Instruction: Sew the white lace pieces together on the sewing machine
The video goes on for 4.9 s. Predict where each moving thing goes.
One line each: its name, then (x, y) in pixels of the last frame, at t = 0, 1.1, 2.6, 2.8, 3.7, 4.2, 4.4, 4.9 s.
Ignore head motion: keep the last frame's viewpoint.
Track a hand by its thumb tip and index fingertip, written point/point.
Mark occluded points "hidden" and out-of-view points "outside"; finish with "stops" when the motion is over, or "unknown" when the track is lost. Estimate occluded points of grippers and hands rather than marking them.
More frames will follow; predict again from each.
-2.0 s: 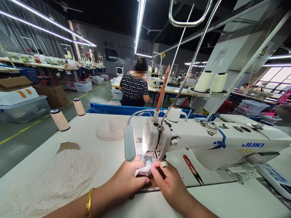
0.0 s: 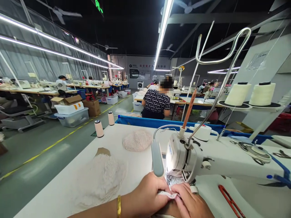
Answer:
white lace piece: (170, 191) (173, 188) (172, 179) (171, 179) (173, 207) (173, 208) (172, 203) (172, 193)
left hand: (169, 199)/(172, 203) (168, 203)/(172, 214) (165, 182)/(169, 192) (167, 183)/(168, 192) (162, 194)/(162, 201) (166, 198)/(169, 207) (167, 192)/(169, 202) (165, 210)/outside
right hand: (178, 195)/(170, 194) (186, 216)/(174, 211) (185, 196)/(170, 180) (185, 195)/(170, 181) (188, 204)/(181, 210) (187, 209)/(175, 208) (187, 206)/(176, 204) (187, 214)/(175, 213)

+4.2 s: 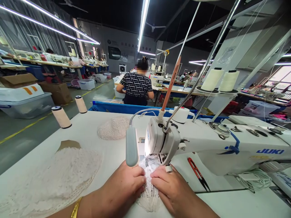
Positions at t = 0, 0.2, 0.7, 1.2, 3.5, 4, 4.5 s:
white lace piece: (148, 188) (148, 184) (148, 175) (148, 169) (139, 196) (140, 189) (141, 191)
left hand: (142, 181)/(144, 188) (143, 175)/(145, 184) (140, 193)/(144, 202) (141, 182)/(148, 190) (135, 191)/(137, 187) (144, 192)/(143, 185) (145, 187)/(144, 188)

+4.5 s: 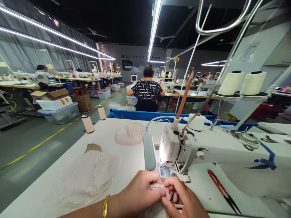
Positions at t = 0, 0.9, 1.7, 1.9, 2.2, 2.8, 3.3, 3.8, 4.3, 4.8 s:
white lace piece: (158, 197) (158, 201) (159, 204) (160, 204) (160, 204) (159, 197) (158, 193) (158, 191) (159, 179) (159, 175)
left hand: (162, 194)/(161, 195) (164, 184)/(160, 192) (164, 187)/(161, 190) (161, 182)/(158, 187) (158, 177)/(159, 181) (158, 178)/(165, 184) (159, 176)/(162, 182) (158, 175)/(164, 179) (159, 200)/(161, 192) (157, 178)/(160, 181)

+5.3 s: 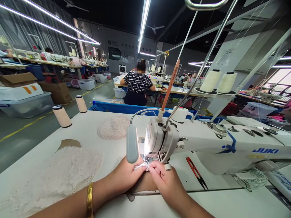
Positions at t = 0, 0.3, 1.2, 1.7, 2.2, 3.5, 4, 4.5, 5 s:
left hand: (146, 165)/(142, 174) (144, 163)/(142, 171) (145, 166)/(143, 172) (145, 160)/(137, 169) (147, 160)/(139, 170) (142, 187)/(140, 196) (143, 177)/(145, 185) (140, 180)/(146, 185) (143, 170)/(146, 179)
right hand: (151, 167)/(149, 176) (151, 164)/(150, 174) (152, 163)/(149, 172) (151, 164)/(150, 174) (151, 165)/(149, 171) (159, 184)/(150, 187) (160, 178)/(147, 175) (159, 179)/(148, 179) (160, 178)/(148, 174)

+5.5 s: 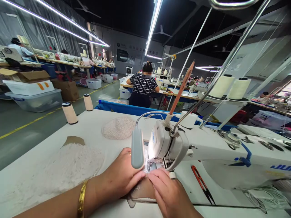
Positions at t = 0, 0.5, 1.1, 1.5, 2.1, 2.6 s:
white lace piece: (146, 170) (144, 192) (152, 183) (155, 182) (154, 181) (153, 173)
left hand: (142, 168)/(143, 173) (139, 168)/(141, 175) (144, 181)/(150, 189) (146, 187)/(149, 194) (145, 182)/(149, 191) (144, 183)/(151, 190)
right hand: (159, 183)/(146, 176) (159, 187)/(154, 187) (161, 188)/(149, 185) (163, 183)/(155, 185) (164, 184)/(153, 179) (163, 186)/(154, 186)

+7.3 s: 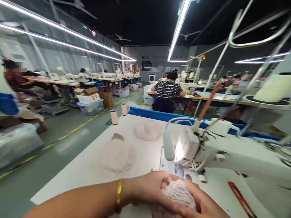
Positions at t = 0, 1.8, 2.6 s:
white lace piece: (178, 195) (171, 206) (178, 196)
left hand: outside/(176, 194) outside/(177, 217) (173, 184)/(175, 188)

